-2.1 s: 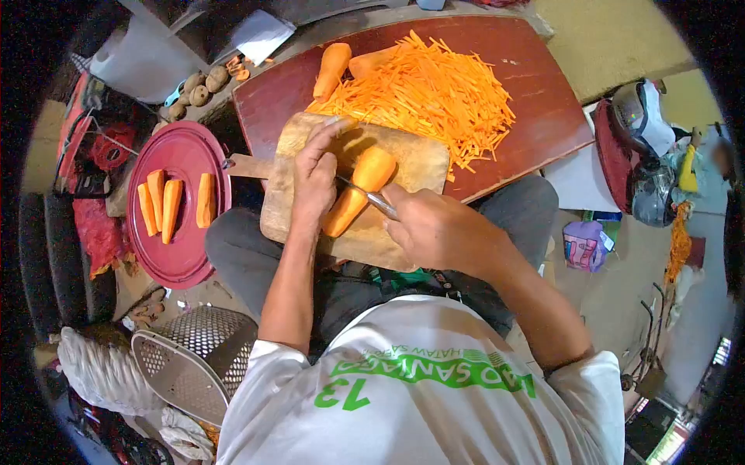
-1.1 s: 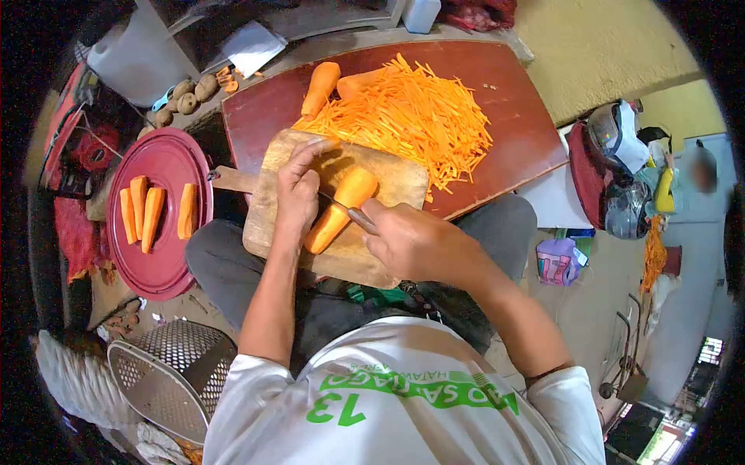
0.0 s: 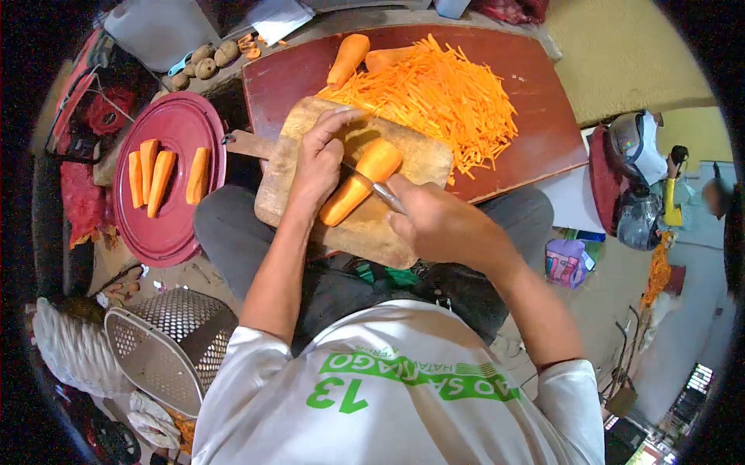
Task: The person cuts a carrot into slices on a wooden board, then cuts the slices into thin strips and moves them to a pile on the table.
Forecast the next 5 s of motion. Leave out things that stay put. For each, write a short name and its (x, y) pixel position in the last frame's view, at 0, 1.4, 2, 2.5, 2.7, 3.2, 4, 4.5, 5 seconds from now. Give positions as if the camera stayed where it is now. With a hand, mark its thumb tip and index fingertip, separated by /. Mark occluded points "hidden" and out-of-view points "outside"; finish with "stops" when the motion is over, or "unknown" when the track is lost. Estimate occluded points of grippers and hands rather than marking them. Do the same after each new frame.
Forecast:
kitchen knife with wooden handle: (374, 186) (424, 187) (431, 186) (433, 188) (430, 188) (417, 192) (411, 198) stops
peeled carrot, tapered piece: (347, 200) (347, 200) (347, 200) (347, 200) (347, 200) (282, 93) (290, 101) (284, 91) (281, 92)
peeled carrot, thick piece: (380, 160) (373, 163) (295, 78) (315, 75) stops
left hand: (338, 148)/(365, 118) (369, 192)/(361, 152) (294, 98)/(278, 67) (312, 91)/(301, 67) (331, 134)/(317, 104) (284, 109)/(275, 77) (271, 101)/(263, 75) (282, 105)/(276, 81) (284, 105)/(274, 79)
right hand: (395, 218)/(394, 195) (433, 228)/(429, 213) (441, 218)/(436, 209) (443, 219)/(438, 207) (442, 220)/(439, 204) (431, 234)/(432, 209) (418, 240)/(421, 214) stops

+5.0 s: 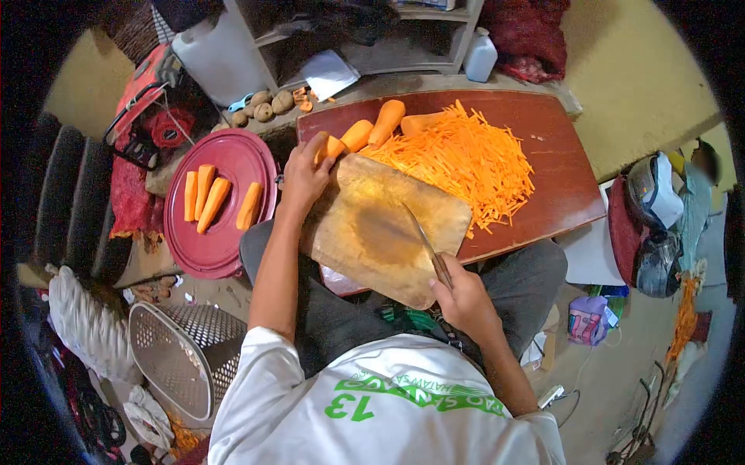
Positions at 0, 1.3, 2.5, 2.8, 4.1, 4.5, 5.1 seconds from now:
kitchen knife with wooden handle: (428, 246) (421, 243) (407, 229) (403, 225) (404, 228) (396, 227) (405, 240)
peeled carrot, tapered piece: (331, 148) (381, 220) stops
left hand: (331, 158)/(324, 135) (385, 230)/(378, 214) (374, 236)/(380, 220) (371, 242)/(379, 223) stops
right hand: (434, 283)/(437, 264) (434, 278)/(436, 249) (424, 265)/(423, 233) (424, 267)/(422, 228) (422, 266)/(422, 232) (416, 268)/(417, 232) (416, 273)/(418, 250)

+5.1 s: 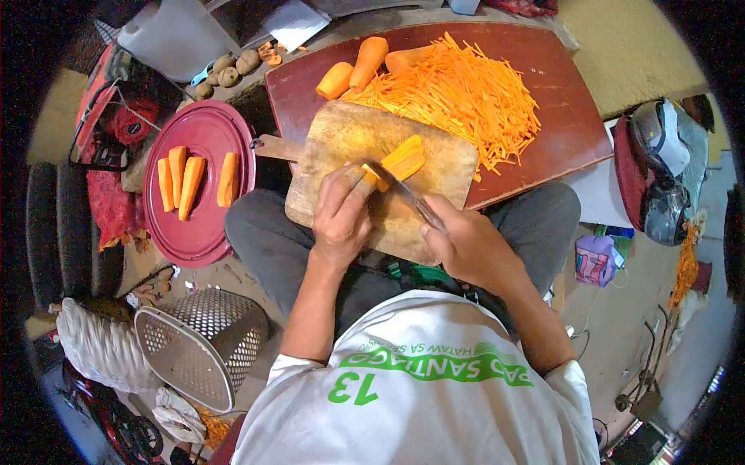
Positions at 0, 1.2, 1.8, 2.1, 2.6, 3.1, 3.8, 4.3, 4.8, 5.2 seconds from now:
kitchen knife with wooden handle: (407, 193) (398, 198) (455, 203) (461, 206) (463, 201) (449, 178) (462, 197) (461, 198) (456, 204) (463, 204)
peeled carrot, tapered piece: (371, 177) (370, 176) (383, 178) (402, 157) (376, 116) (362, 107) hidden hidden hidden hidden
bunch of flat carrot slices: (404, 158) (404, 158) (404, 158) (404, 158) (404, 158) (404, 158) (382, 126) (373, 121) (364, 119) (362, 126)
left hand: (362, 199)/(372, 178) (359, 200)/(367, 178) (403, 191)/(381, 148) (399, 176)/(398, 134) (395, 136)/(377, 90) (372, 132)/(368, 114) (373, 137)/(373, 127) (346, 129)/(356, 105) (333, 138)/(341, 110) (401, 217)/(393, 194)
right hand: (426, 230)/(424, 203) (417, 229)/(416, 201) (469, 253)/(472, 222) (473, 248)/(474, 221) (472, 241)/(474, 214) (460, 215)/(461, 183) (469, 236)/(473, 202) (469, 237)/(473, 203) (464, 245)/(467, 208) (468, 243)/(469, 209)

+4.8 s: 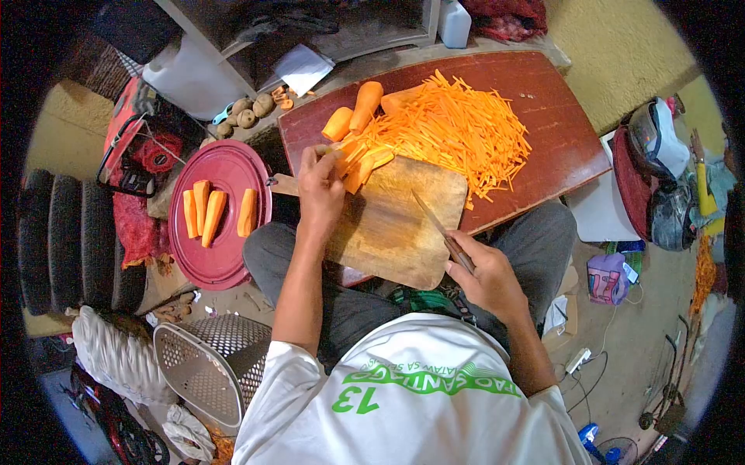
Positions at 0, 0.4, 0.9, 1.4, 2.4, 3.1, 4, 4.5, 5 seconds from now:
kitchen knife with wooden handle: (442, 230) (448, 229) (416, 237) (411, 239) (426, 239) (415, 242) (402, 229) (400, 235) (406, 239)
left hand: (336, 177)/(341, 152) (395, 245)/(387, 224) (399, 248)/(389, 227) (399, 248)/(391, 235) (402, 245)/(387, 217) (401, 246)/(395, 228) (390, 252)/(393, 230) stops
right hand: (451, 268)/(453, 233) (454, 265)/(455, 234) (436, 266)/(432, 237) (432, 282)/(430, 251) (446, 277)/(443, 248) (435, 277)/(431, 253) (423, 258)/(418, 240) (416, 262)/(411, 238) (423, 265)/(422, 248)

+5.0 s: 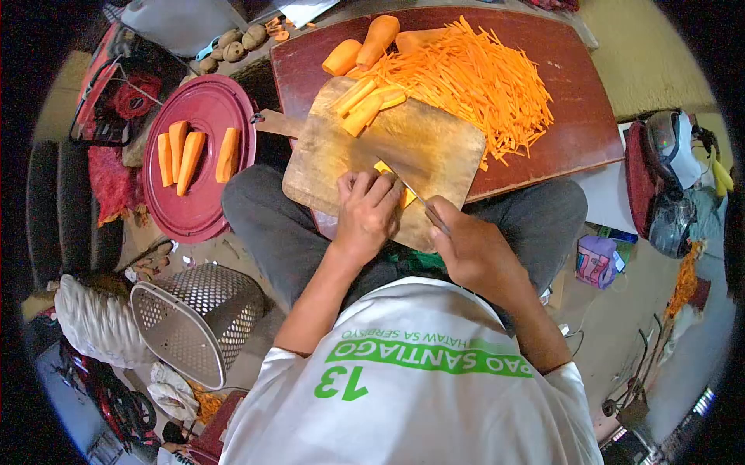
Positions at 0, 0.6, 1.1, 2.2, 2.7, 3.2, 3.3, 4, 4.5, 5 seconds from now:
kitchen knife with wooden handle: (417, 196) (402, 180) (397, 183) (417, 199) (420, 205) (403, 190) (386, 167) (415, 209) (397, 190) (391, 177)
flat carrot slab: (398, 186) (395, 185) (386, 170) (393, 181) (393, 181) (390, 178) (382, 172) (390, 180) stops
left hand: (393, 210)/(401, 185) (392, 212)/(400, 186) (394, 216)/(402, 196) (392, 216)/(400, 197) (391, 216)/(397, 197) (392, 214)/(398, 194) (392, 216)/(396, 196) stops
right hand: (434, 230)/(434, 210) (420, 213)/(420, 192) (411, 210)/(409, 186) (434, 237)/(432, 208) (435, 239)/(434, 215) (416, 222)/(418, 197) (404, 202)/(405, 177) (430, 237)/(429, 217) (412, 219)/(413, 198) (415, 214)/(413, 185)

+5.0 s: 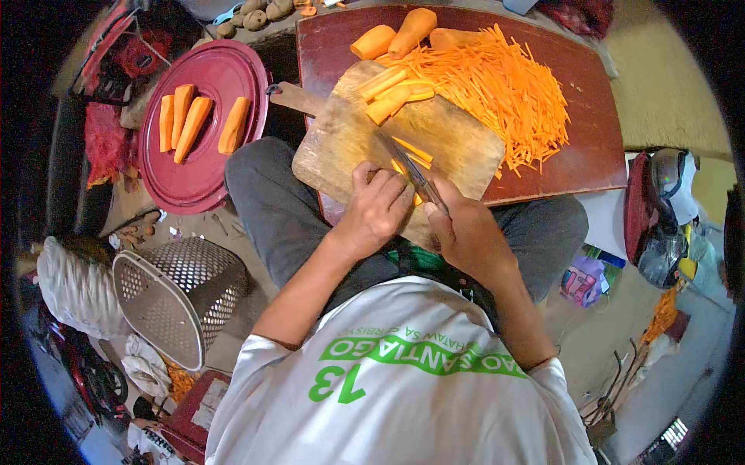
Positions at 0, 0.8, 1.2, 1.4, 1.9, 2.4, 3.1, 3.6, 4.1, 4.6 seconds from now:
kitchen knife with wooden handle: (412, 172) (416, 187) (409, 183) (427, 196) (428, 204) (417, 190) (428, 200) (413, 182) (439, 210) (452, 147)
flat carrot slab: (405, 176) (411, 172) (411, 168) (416, 178) (419, 180) (415, 172) (419, 174) (412, 162) (420, 173) hidden
left hand: (405, 208)/(408, 195) (401, 214)/(409, 196) (398, 218)/(407, 197) (400, 217)/(409, 195) (401, 216)/(407, 196) (400, 218)/(405, 201) (397, 219)/(408, 194) (400, 216)/(407, 199) (388, 191)/(396, 180) (384, 184)/(386, 179)
right hand: (432, 214)/(433, 183) (431, 219)/(431, 196) (424, 216)/(423, 190) (442, 234)/(442, 208) (440, 237)/(442, 215) (428, 229)/(430, 205) (443, 236)/(444, 219) (422, 207)/(424, 187) (452, 245)/(452, 222) (478, 184)/(477, 166)

